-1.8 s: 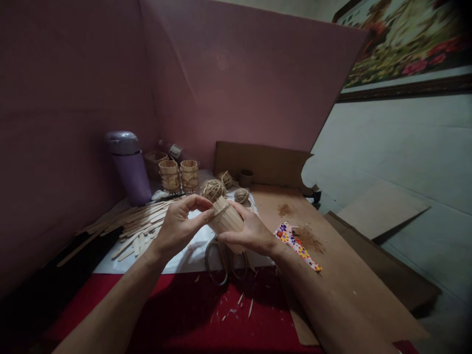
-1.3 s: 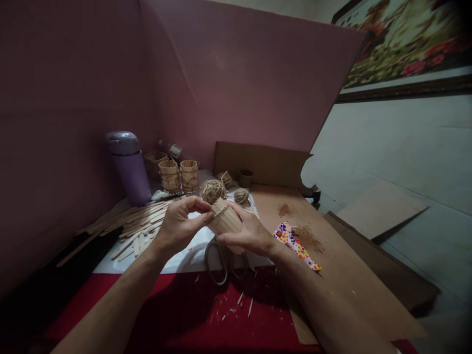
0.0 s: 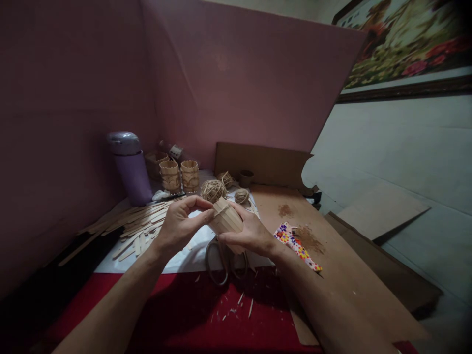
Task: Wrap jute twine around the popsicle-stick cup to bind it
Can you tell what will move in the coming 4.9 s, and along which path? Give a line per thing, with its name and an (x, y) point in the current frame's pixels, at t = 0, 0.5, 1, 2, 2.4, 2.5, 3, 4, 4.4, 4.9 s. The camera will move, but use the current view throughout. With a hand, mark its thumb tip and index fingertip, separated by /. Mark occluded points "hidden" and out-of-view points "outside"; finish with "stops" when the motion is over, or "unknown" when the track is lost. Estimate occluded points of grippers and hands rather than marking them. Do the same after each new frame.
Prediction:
right hand: (218, 239)/(220, 201) (219, 240)/(219, 203) (220, 241)/(220, 202) (221, 241)/(219, 204) (218, 242)/(218, 205) (219, 242)/(218, 205) (220, 241)/(219, 204) (219, 243)/(217, 208) stops

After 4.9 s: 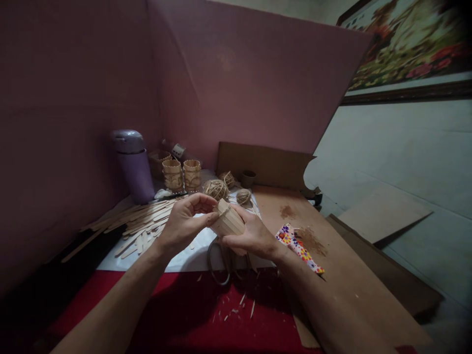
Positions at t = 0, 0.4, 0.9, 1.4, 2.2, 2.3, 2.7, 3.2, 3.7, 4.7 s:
left hand: (222, 214)/(218, 206) (216, 213)/(218, 210) (204, 197)/(206, 192) (199, 194)/(201, 209) (222, 210)/(220, 209) (222, 212)/(221, 210) (221, 216)/(218, 221) (222, 219)/(218, 223) (220, 223)/(215, 225) (221, 223)/(219, 224)
right hand: (222, 241)/(220, 211) (221, 241)/(220, 211) (221, 239)/(220, 207) (221, 238)/(220, 210) (218, 243)/(222, 200) (221, 240)/(222, 200) (225, 239)/(224, 200) (225, 242)/(220, 203) stops

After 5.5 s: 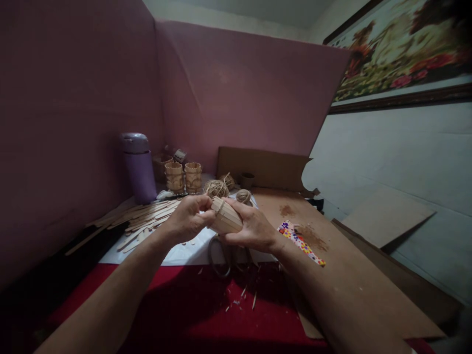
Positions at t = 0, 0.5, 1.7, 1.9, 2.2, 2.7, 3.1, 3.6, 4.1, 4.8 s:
left hand: (216, 213)/(211, 218) (216, 215)/(216, 219) (220, 214)/(219, 216) (219, 215)/(217, 218) (216, 215)/(214, 219) (222, 210)/(223, 211) (227, 212)/(225, 213) (225, 212)/(223, 221) (225, 213)/(223, 222) (225, 214)/(227, 223)
right hand: (224, 238)/(217, 200) (225, 239)/(217, 203) (226, 238)/(218, 201) (226, 238)/(217, 201) (226, 238)/(218, 202) (224, 234)/(220, 199) (225, 215)/(227, 192) (233, 209)/(229, 208) (232, 210)/(228, 210) (232, 212)/(229, 212)

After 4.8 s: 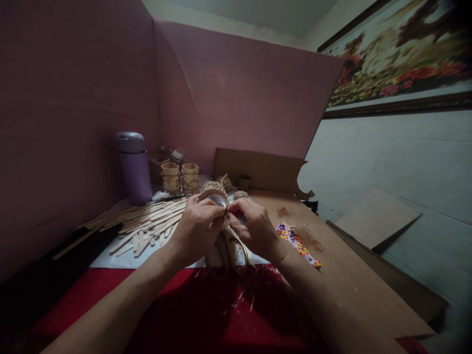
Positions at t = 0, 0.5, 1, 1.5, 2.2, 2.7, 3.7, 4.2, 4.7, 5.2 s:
popsicle-stick cup with twine band: (220, 213) (219, 212) (219, 211) (228, 218) (231, 228) (223, 221) (231, 224) (231, 216) (234, 223) (236, 229)
left hand: (223, 216)/(224, 225) (222, 213)/(224, 222) (222, 211)/(222, 221) (222, 210)/(223, 209) (224, 217)/(225, 214) (223, 218)/(223, 227) (223, 210)/(223, 208) (222, 206)/(220, 212) (226, 210)/(229, 216) (226, 214)/(227, 218)
right hand: (230, 214)/(227, 214) (232, 212)/(231, 213) (231, 209)/(232, 214) (264, 184)/(267, 185) (239, 201)/(235, 203) (232, 212)/(230, 215) (245, 194)/(247, 185) (223, 228)/(221, 194) (227, 214)/(223, 200) (232, 210)/(228, 204)

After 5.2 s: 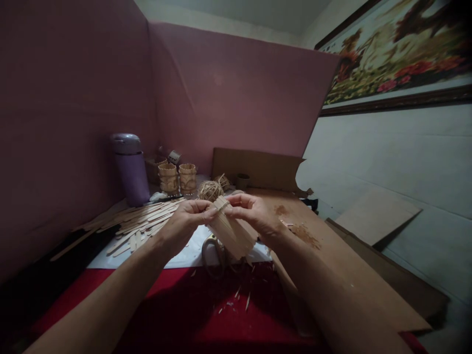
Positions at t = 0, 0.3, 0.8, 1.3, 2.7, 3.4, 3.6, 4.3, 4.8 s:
popsicle-stick cup with twine band: (232, 228) (230, 226) (229, 225) (227, 222) (228, 213) (225, 216) (226, 215) (231, 216) (232, 220)
right hand: (227, 209)/(223, 204) (232, 203)/(231, 203) (239, 201)/(238, 205) (230, 207)/(230, 210) (224, 230)/(218, 198) (223, 232)/(217, 198) (223, 232)/(218, 198) (225, 227)/(219, 205) (222, 225)/(221, 219)

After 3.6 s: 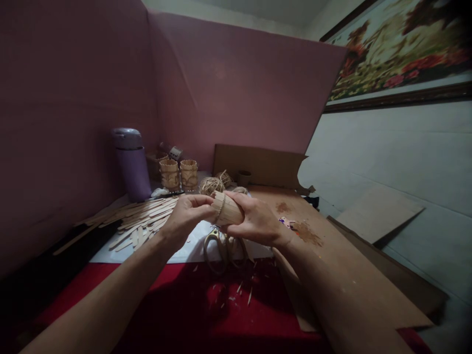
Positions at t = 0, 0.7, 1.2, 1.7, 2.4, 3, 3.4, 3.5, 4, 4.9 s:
left hand: (217, 210)/(221, 210) (226, 208)/(224, 207) (225, 207)/(226, 207) (220, 202)/(222, 205) (219, 204)/(220, 209) (222, 206)/(218, 212) (220, 200)/(217, 210) (220, 200)/(216, 211) (220, 200)/(216, 211) (222, 201)/(225, 200)
right hand: (225, 228)/(220, 195) (227, 223)/(220, 201) (224, 221)/(223, 215) (222, 228)/(215, 198) (224, 231)/(214, 200) (225, 228)/(216, 196) (225, 228)/(216, 195) (225, 228)/(216, 196) (219, 232)/(216, 196) (220, 228)/(218, 200)

